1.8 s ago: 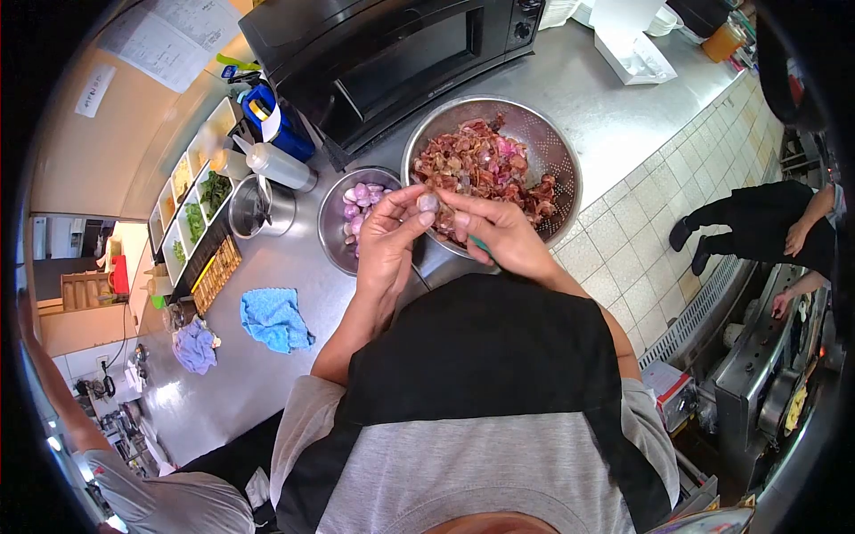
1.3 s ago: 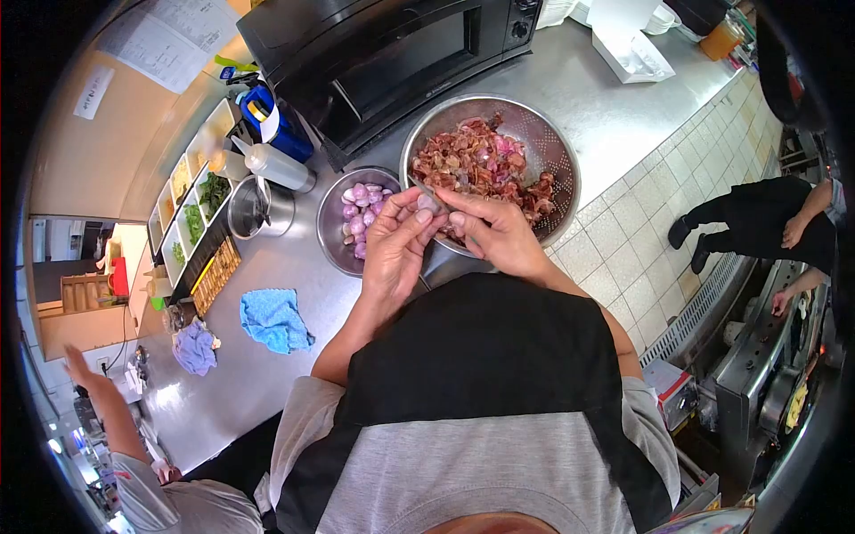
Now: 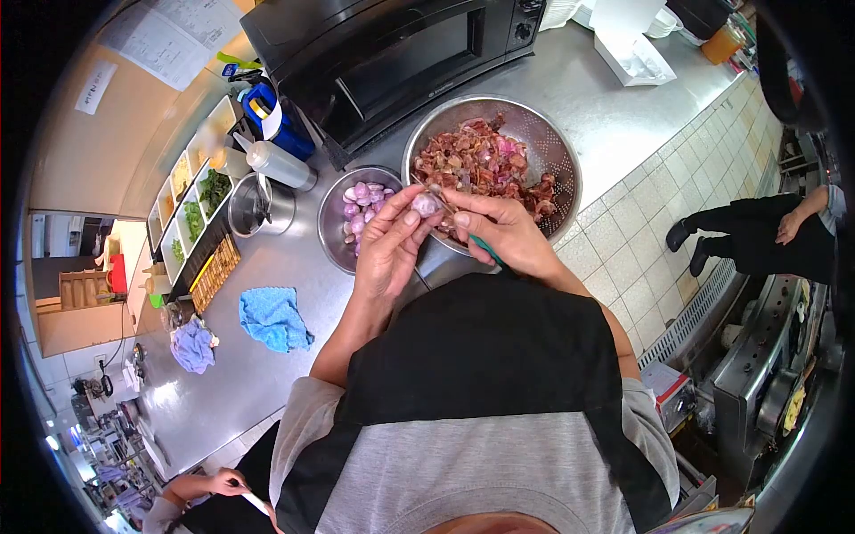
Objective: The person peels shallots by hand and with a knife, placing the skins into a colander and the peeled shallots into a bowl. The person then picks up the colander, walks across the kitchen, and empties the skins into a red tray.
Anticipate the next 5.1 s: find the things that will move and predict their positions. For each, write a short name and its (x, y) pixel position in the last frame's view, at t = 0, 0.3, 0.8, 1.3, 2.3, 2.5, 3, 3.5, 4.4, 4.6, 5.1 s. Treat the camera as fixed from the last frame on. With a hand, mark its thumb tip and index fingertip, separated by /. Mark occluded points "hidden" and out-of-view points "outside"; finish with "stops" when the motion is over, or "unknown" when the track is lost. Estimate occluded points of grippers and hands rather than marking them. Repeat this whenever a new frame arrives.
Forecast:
green-handled paring knife: (465, 230) (471, 218) (446, 224) (472, 221) (580, 205) (593, 226) (572, 234) (565, 223) (567, 223) (568, 220) (570, 228)
left hand: (410, 213)/(418, 187) (402, 212)/(416, 184) (415, 213)/(418, 192) (403, 211)/(410, 182) (408, 181)/(409, 163) (390, 176)/(392, 162) (426, 222)/(417, 203) (434, 163)/(440, 148) (399, 186)/(397, 180) (398, 193)/(399, 187) (507, 165)/(512, 158)
right hand: (456, 222)/(441, 193) (472, 205)/(451, 183) (455, 235)/(437, 199) (468, 208)/(450, 180) (584, 190)/(569, 169) (598, 210)/(587, 189) (573, 213)/(567, 192) (566, 206)/(559, 187) (568, 204)/(558, 185) (568, 204)/(557, 188) (569, 208)/(553, 195)

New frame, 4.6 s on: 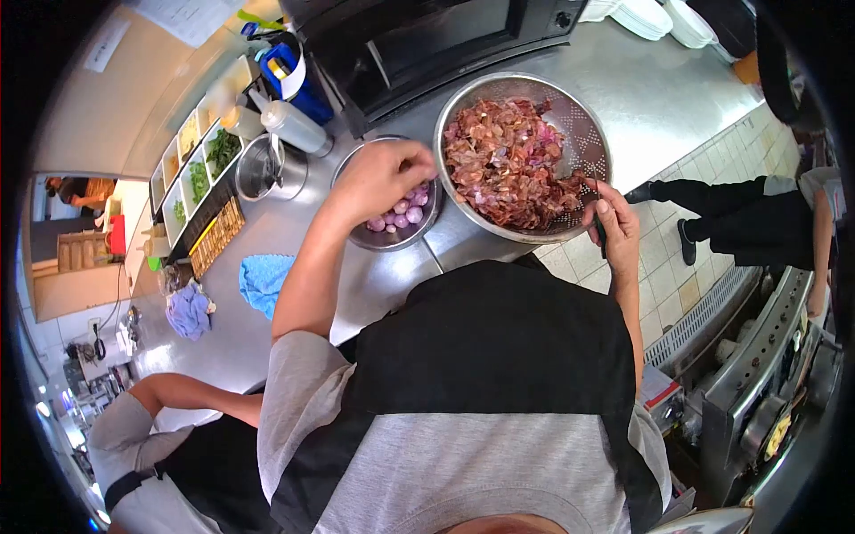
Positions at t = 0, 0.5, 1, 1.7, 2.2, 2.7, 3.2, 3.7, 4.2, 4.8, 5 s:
green-handled paring knife: (597, 216) (599, 224) (624, 227) (529, 198) (532, 197) (540, 199) (499, 193) (512, 208) (517, 199) (510, 209) (515, 201)
small purple shallot: hidden hidden hidden (500, 166) (506, 171) (488, 177) (473, 167) (481, 170) stops
left hand: (426, 167)/(428, 160) (541, 151)/(546, 145) (568, 137)/(574, 131) (496, 167)/(504, 153) (486, 174)/(502, 157) (471, 166)/(488, 152) (468, 172)/(474, 144) (479, 184)/(476, 153) (460, 176)/(477, 148) stops
right hand: (599, 201)/(589, 182) (601, 205)/(585, 189) (626, 213)/(620, 185) (535, 209)/(529, 168) (539, 190)/(526, 173) (535, 177)/(526, 156) (505, 204)/(493, 161) (511, 194)/(495, 172) (524, 186)/(503, 168) (505, 196)/(495, 160) (526, 189)/(500, 162)

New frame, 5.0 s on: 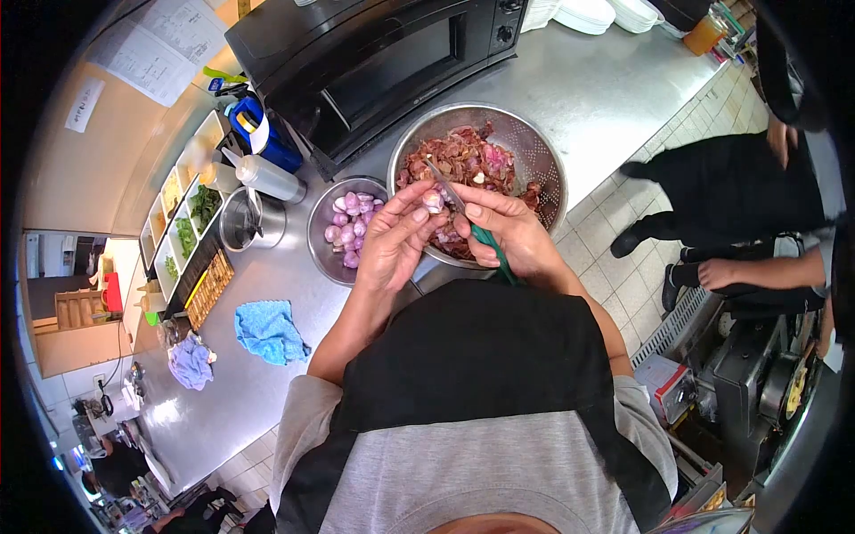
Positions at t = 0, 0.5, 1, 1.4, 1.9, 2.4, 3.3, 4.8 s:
green-handled paring knife: (469, 220) (454, 222) (458, 225) (450, 223) (466, 234) (470, 228) (571, 177) (569, 209)
left hand: (421, 208)/(427, 183) (420, 215)/(425, 193) (416, 210)/(424, 187) (425, 213)/(427, 193) (416, 208)/(421, 186) (414, 208)/(423, 191) (414, 190)/(418, 167) (492, 191)/(509, 184)
right hand: (476, 207)/(451, 187) (462, 230)/(446, 196) (459, 226)/(442, 195) (457, 233)/(438, 195) (461, 220)/(442, 194) (465, 214)/(448, 187) (567, 157)/(555, 133) (558, 218)/(569, 182)

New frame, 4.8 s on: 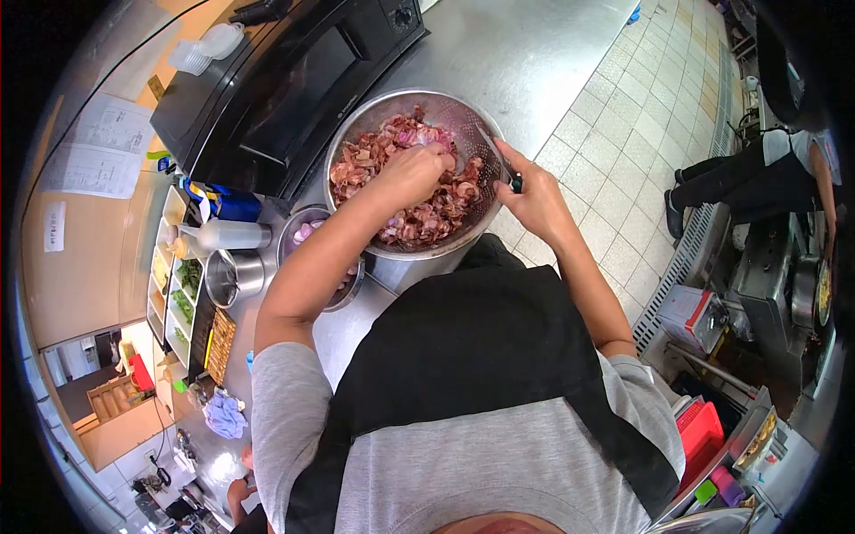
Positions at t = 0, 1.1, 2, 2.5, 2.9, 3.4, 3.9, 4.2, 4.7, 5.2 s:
green-handled paring knife: (510, 174) (398, 221) (383, 233) (382, 224) (397, 227) (416, 212) (383, 224) (409, 221) (413, 219) (382, 227)
reddish purple shallot: hidden (375, 218) (352, 210) (361, 219) (368, 218) (360, 219) (358, 215) (361, 215) (359, 214) (363, 221)
left hand: (432, 179)/(448, 166) (378, 222)/(365, 204) (342, 222)/(345, 200) (348, 226)/(348, 209) (353, 224)/(365, 204) (345, 226)/(353, 203) (349, 220)/(352, 203) (349, 225)/(352, 203) (354, 223)/(351, 196) (359, 221)/(355, 204)
right hand: (500, 186)/(502, 144) (397, 218)/(385, 193) (392, 233)/(365, 198) (387, 229)/(367, 201) (391, 218)/(375, 207) (399, 198)/(387, 183) (389, 235)/(365, 202) (397, 212)/(377, 192) (403, 210)/(379, 188) (391, 233)/(363, 205)

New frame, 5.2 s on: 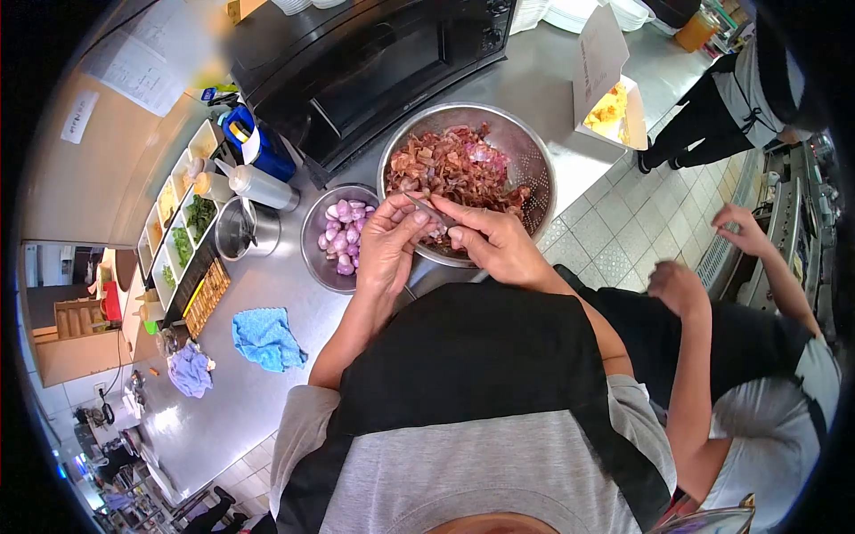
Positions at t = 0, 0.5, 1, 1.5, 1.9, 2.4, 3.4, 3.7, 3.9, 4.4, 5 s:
green-handled paring knife: (446, 224) (461, 233) (458, 232) (457, 235) (458, 232) (449, 228) (453, 239) (461, 229) (463, 227) (454, 238) (499, 212)
left hand: (420, 213)/(420, 195) (414, 215)/(418, 192) (414, 218)/(419, 195) (417, 217)/(419, 192) (412, 217)/(418, 196) (411, 215)/(414, 200) (412, 215)/(415, 196) (407, 216)/(411, 196) (404, 218)/(410, 196) (406, 221)/(399, 197) (425, 221)/(431, 207)
right hand: (453, 233)/(435, 198) (459, 225)/(440, 201) (457, 224)/(436, 201) (454, 226)/(435, 202) (454, 222)/(435, 198) (449, 229)/(437, 196) (448, 232)/(429, 209) (460, 217)/(439, 197) (461, 214)/(442, 192) (446, 227)/(428, 200) (496, 215)/(477, 193)

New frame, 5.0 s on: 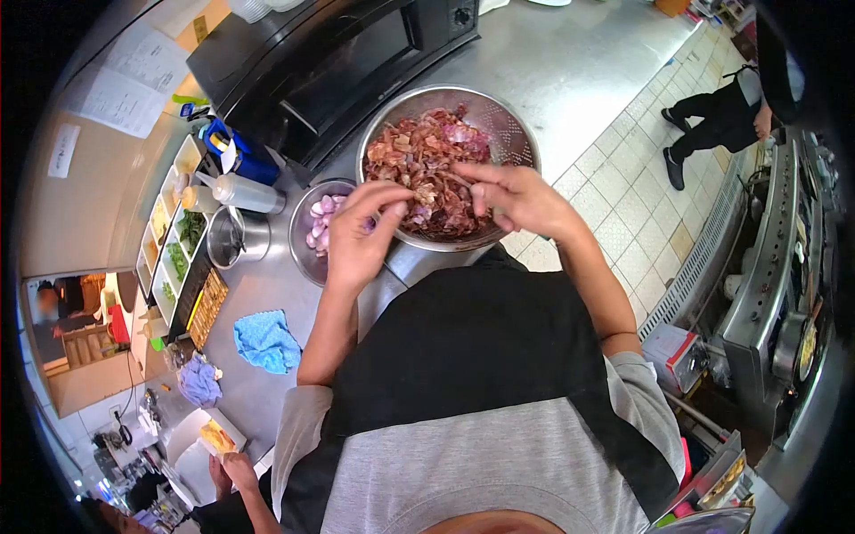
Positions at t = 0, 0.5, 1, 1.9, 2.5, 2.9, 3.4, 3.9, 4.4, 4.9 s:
green-handled paring knife: (478, 191) (540, 181) (542, 179) (448, 205) (439, 211) (435, 224) (434, 223) (433, 220) (438, 218) (428, 212)
small brown-skinned shallot: hidden hidden hidden (422, 187) (417, 195) (405, 202) (392, 197) (405, 207) (403, 203) (399, 201)
left hand: (402, 208)/(406, 193) (501, 171)/(496, 161) (496, 155)/(499, 143) (424, 195)/(416, 170) (412, 206)/(407, 184) (388, 202)/(398, 187) (385, 205)/(383, 185) (389, 211)/(391, 190) (371, 215)/(388, 194) (387, 206)/(393, 191)
right hand: (475, 194)/(454, 174) (543, 187)/(535, 172) (545, 186)/(536, 170) (457, 216)/(439, 178) (435, 199)/(423, 186) (426, 210)/(415, 192) (426, 215)/(409, 185) (428, 210)/(415, 194) (430, 204)/(416, 194) (426, 211)/(408, 180)

